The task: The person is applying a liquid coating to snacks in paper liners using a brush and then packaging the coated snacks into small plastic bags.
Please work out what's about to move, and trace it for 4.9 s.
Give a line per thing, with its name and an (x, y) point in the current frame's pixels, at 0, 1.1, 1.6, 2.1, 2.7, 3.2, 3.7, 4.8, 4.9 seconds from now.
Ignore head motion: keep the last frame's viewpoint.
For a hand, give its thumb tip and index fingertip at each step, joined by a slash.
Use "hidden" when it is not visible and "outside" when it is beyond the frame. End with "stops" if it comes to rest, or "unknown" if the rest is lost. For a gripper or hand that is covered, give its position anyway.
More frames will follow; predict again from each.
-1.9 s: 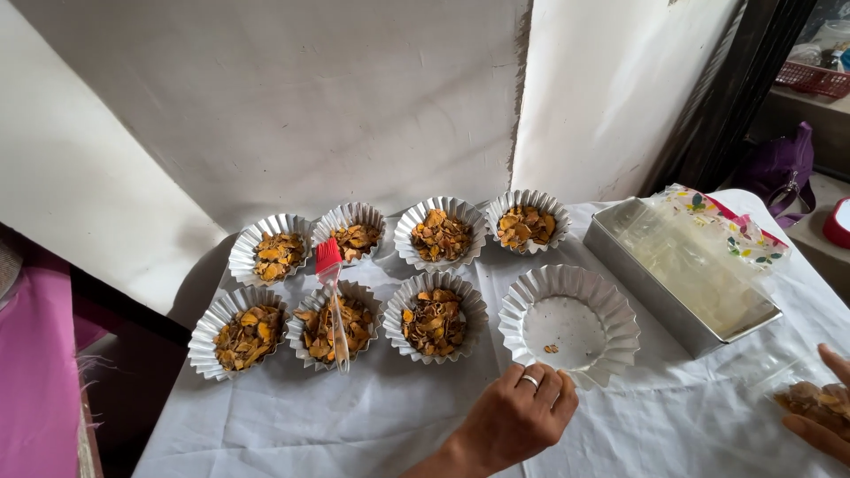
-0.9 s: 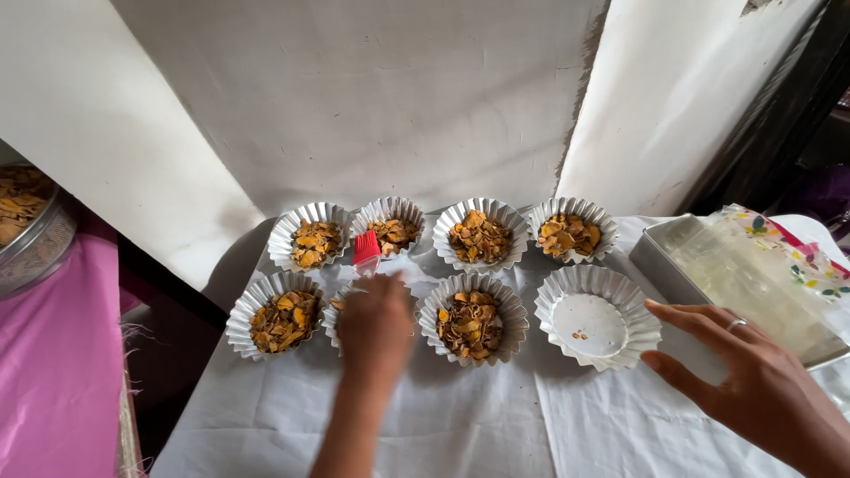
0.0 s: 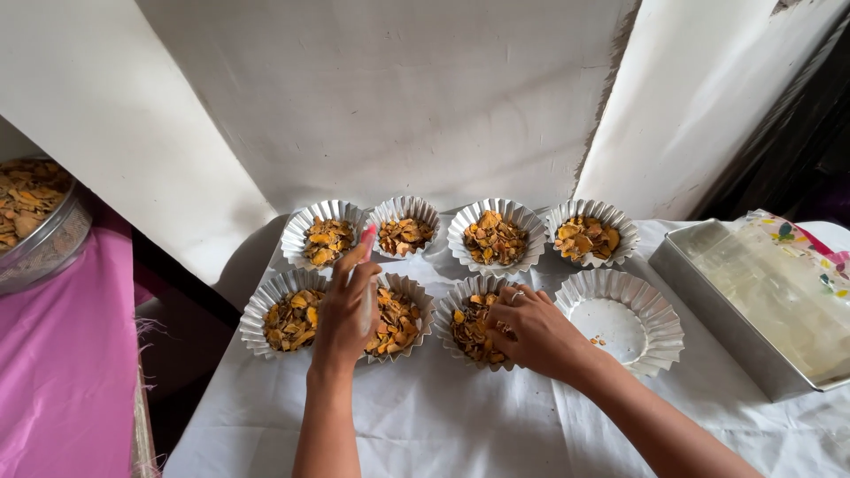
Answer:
red silicone brush with clear handle: (367, 279) (416, 287) (431, 292) (425, 289) (505, 290) (432, 286) (453, 294) (456, 316) (458, 312)
large fluted metal tin: (620, 323) (620, 323) (657, 319) (661, 325) stops
fluted metal tin of dried slices: (481, 323) (481, 323) (481, 323) (497, 319) (536, 322) stops
left hand: (369, 280)/(378, 273) (420, 279)/(412, 280) (430, 284)/(409, 258) (417, 287)/(387, 261) (504, 286)/(489, 247) (467, 273)/(467, 265) (487, 279)/(488, 271) (490, 296)/(489, 282) (491, 294)/(491, 281)
right hand: (490, 336)/(492, 328) (602, 319)/(608, 326) (611, 362)/(627, 338) (527, 366)/(524, 352) (573, 297)/(553, 298) (541, 334)/(550, 330) (547, 336)/(549, 335) (641, 310)/(647, 328) (650, 318)/(648, 325)

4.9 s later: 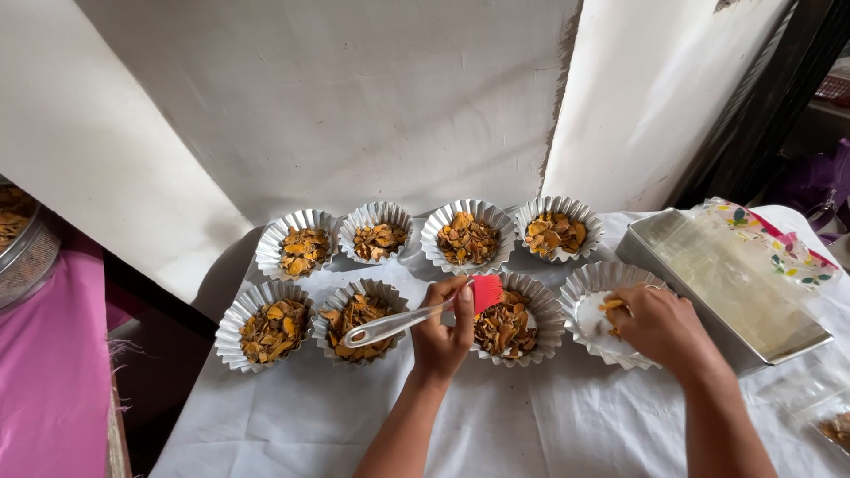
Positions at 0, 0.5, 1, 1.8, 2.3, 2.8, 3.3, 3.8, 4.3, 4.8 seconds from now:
red silicone brush with clear handle: (428, 312) (430, 309) (465, 323) (447, 320) (459, 323) (469, 318) (443, 319) (449, 321) (458, 333) (445, 320)
left hand: (466, 293)/(466, 281) (470, 287)/(470, 276) (496, 307)/(498, 297) (478, 293)/(477, 281) (488, 296)/(488, 286) (489, 305)/(490, 299) (476, 295)/(472, 283) (478, 293)/(478, 285) (499, 309)/(501, 300) (475, 294)/(472, 282)
right hand: (623, 308)/(622, 315) (514, 340)/(511, 335) (531, 311)/(524, 306) (557, 311)/(559, 308) (527, 327)/(532, 328) (524, 305)/(527, 308) (604, 310)/(622, 331) (526, 316)/(528, 310) (534, 312)/(538, 314) (586, 304)/(598, 313)

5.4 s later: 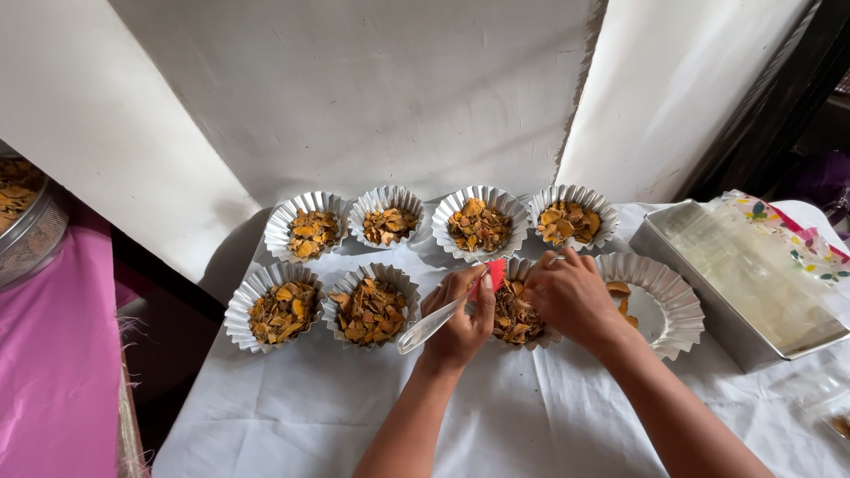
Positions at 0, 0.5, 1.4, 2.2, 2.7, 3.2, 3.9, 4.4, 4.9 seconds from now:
red silicone brush with clear handle: (454, 305) (447, 305) (449, 302) (450, 301) (448, 300) (428, 290) (431, 286) (421, 278) (438, 279)
left hand: (486, 279)/(486, 269) (482, 281)/(481, 272) (496, 285)/(495, 278) (486, 282)/(484, 272) (488, 282)/(486, 272) (469, 271)/(467, 265) (469, 266)/(468, 261) (461, 262)/(466, 261) (473, 270)/(473, 264)
right hand: (527, 296)/(533, 293) (596, 281)/(591, 281) (531, 304)/(531, 299) (549, 309)/(545, 305) (524, 314)/(529, 315) (581, 292)/(580, 295) (514, 301)/(524, 305) (524, 294)/(522, 275) (600, 285)/(601, 275)

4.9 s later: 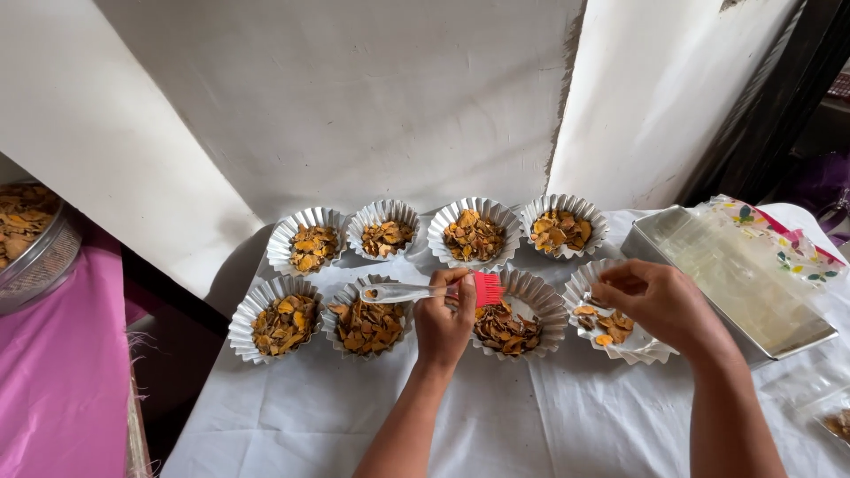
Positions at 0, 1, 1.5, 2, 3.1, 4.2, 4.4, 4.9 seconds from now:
red silicone brush with clear handle: (433, 291) (450, 300) (438, 301) (443, 301) (422, 299) (437, 301) (434, 301) (425, 308)
right hand: (592, 294)/(593, 283) (539, 303)/(536, 300) (545, 317)/(547, 301) (511, 331)/(512, 327) (566, 280)/(562, 275) (519, 315)/(515, 307) (523, 308)/(516, 299) (525, 291)/(519, 287)

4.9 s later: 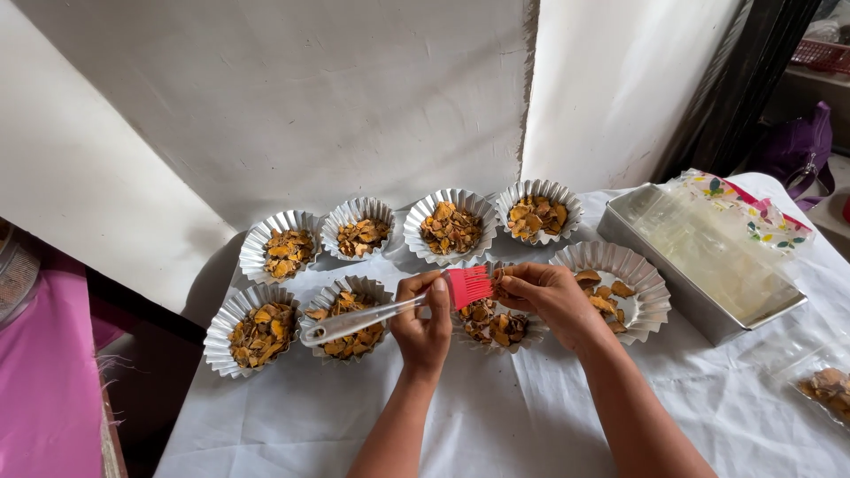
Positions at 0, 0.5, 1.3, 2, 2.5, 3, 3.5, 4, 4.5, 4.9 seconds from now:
red silicone brush with clear handle: (401, 307) (408, 299) (410, 299) (409, 289) (396, 286) (392, 287) (400, 288) (408, 291) (402, 291) (398, 289)
left hand: (443, 283)/(445, 276) (445, 284)/(447, 283) (448, 280)/(449, 278) (445, 274)/(448, 273) (432, 270)/(435, 268) (426, 268)/(427, 264) (435, 269)/(435, 266) (447, 273)/(449, 270) (440, 274)/(441, 271) (436, 271)/(437, 268)
right hand: (502, 280)/(496, 277) (571, 272)/(565, 268) (497, 332)/(498, 325) (504, 273)/(500, 265) (536, 266)/(529, 258) (523, 285)/(518, 264) (486, 316)/(487, 307) (502, 269)/(493, 269) (565, 290)/(580, 280) (486, 333)/(478, 312)

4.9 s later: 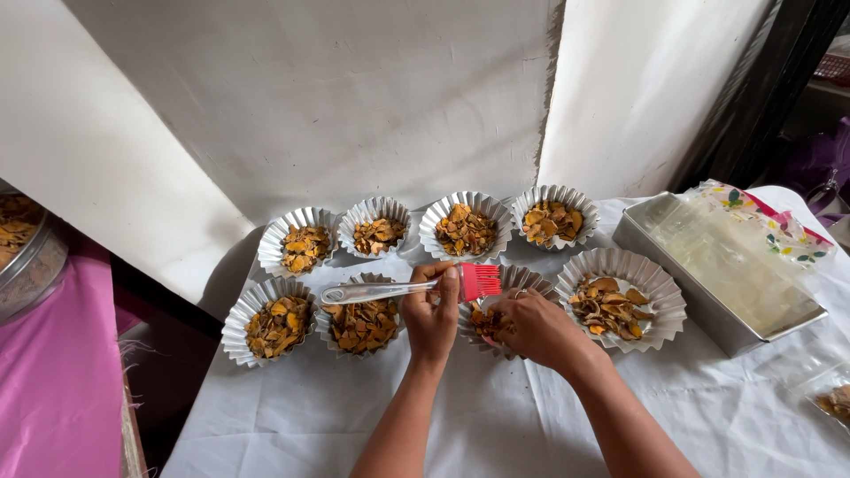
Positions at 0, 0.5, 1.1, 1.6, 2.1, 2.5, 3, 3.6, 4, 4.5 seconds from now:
right hand: (498, 335)/(491, 314) (509, 322)/(507, 316) (517, 294)/(517, 286) (573, 292)/(567, 284) (594, 301)/(595, 297) (516, 340)/(505, 315) (488, 329)/(487, 306) (511, 340)/(515, 330) (510, 294)/(508, 296) (512, 280)/(513, 280)

